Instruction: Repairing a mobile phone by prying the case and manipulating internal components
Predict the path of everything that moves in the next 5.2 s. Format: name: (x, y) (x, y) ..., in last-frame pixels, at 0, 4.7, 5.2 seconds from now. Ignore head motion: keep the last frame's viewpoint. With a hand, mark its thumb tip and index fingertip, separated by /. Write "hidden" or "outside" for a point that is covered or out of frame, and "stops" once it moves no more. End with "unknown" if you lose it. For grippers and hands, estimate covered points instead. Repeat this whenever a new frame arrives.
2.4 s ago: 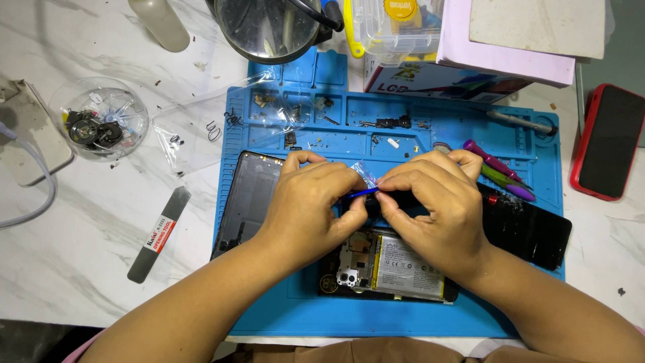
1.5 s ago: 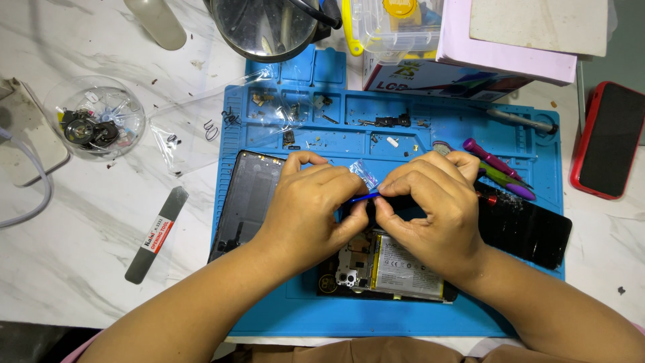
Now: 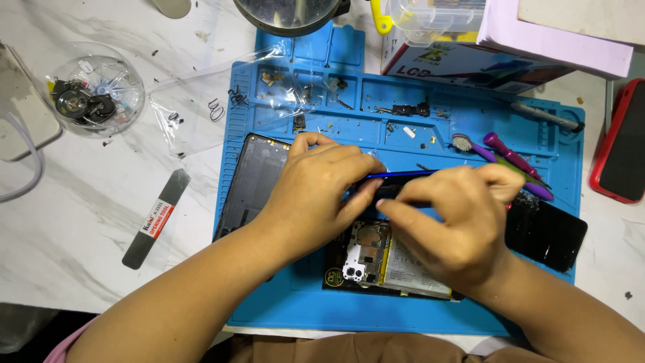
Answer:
blue-edged phone back cover: (415, 188) (424, 248) (434, 217)
left hand: (378, 183)/(377, 177) (370, 230)/(371, 255) (370, 199)/(377, 209)

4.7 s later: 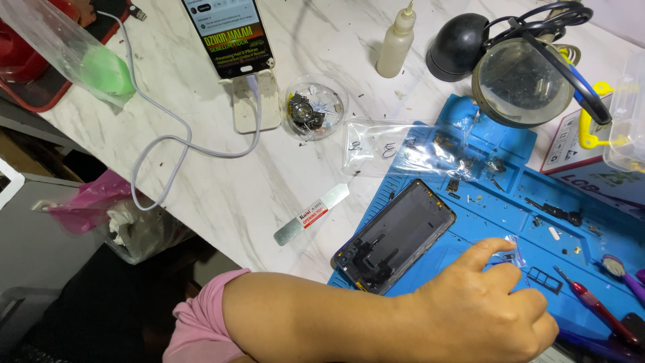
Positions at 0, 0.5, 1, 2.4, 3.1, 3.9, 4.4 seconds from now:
blue-edged phone back cover: (584, 346) (584, 323) (588, 292) (560, 295) (568, 298) (561, 299) (560, 296)
dark gray phone housing: (393, 237) (393, 237) (393, 237) (393, 237) (427, 234) (455, 238) (455, 238)
left hand: (521, 305)/(515, 328) (526, 278)/(533, 290) (534, 266)/(538, 257) (460, 132)/(425, 146) (450, 194)/(442, 179) (479, 131)/(462, 138) (496, 150)/(486, 162)

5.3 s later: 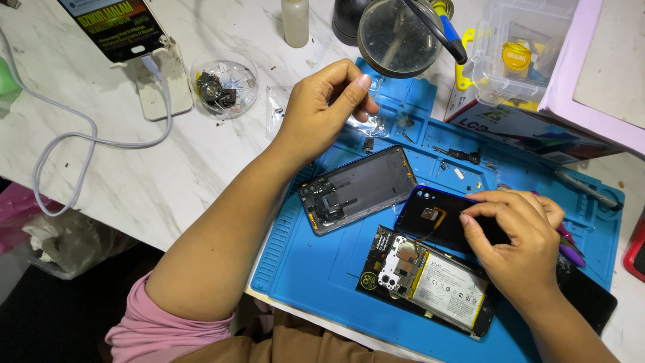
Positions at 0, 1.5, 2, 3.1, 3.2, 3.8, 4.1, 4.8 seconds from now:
blue-edged phone back cover: (459, 222) (466, 221) (470, 225) (474, 225) (471, 224) (464, 226) stops
left hand: (368, 81)/(363, 101) (426, 190)/(435, 180) (425, 202)/(440, 192) (426, 207)/(432, 199) stops
right hand: (464, 213)/(466, 219) (466, 214)/(469, 216) (464, 214)/(468, 219) (442, 248)/(447, 248) (440, 255)/(443, 256) (401, 283)/(406, 287) stops

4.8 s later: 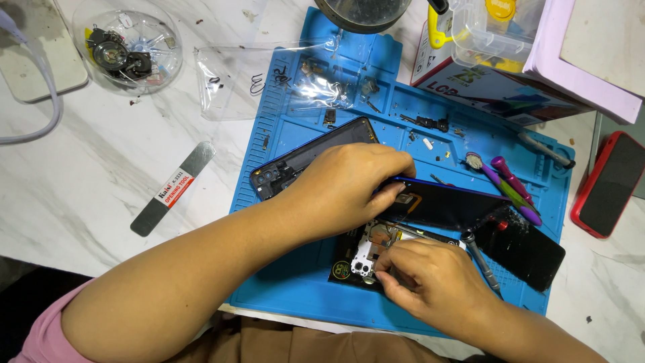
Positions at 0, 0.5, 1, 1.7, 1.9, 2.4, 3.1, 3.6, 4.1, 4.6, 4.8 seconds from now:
left hand: (398, 190)/(405, 182) (399, 190)/(404, 182) (398, 190)/(403, 182) (391, 178)/(404, 172) (389, 172)/(403, 164) stops
right hand: (379, 272)/(386, 275) (379, 270)/(386, 271) (373, 267)/(376, 263) (372, 270)/(378, 263) (373, 268)/(378, 266) (372, 268)/(377, 265) (378, 267)/(380, 264) (373, 268)/(377, 267) (377, 266)/(378, 266) (377, 269)/(380, 269) (383, 264)/(383, 261)

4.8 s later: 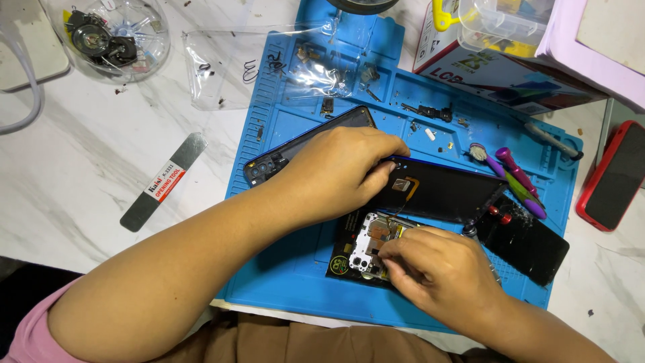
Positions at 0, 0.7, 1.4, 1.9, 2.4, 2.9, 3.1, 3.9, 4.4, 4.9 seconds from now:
right hand: (383, 260)/(383, 256) (376, 267)/(378, 265) (376, 271)/(375, 266) (375, 271)/(377, 271) (371, 262)/(378, 264) (374, 270)/(375, 269) stops

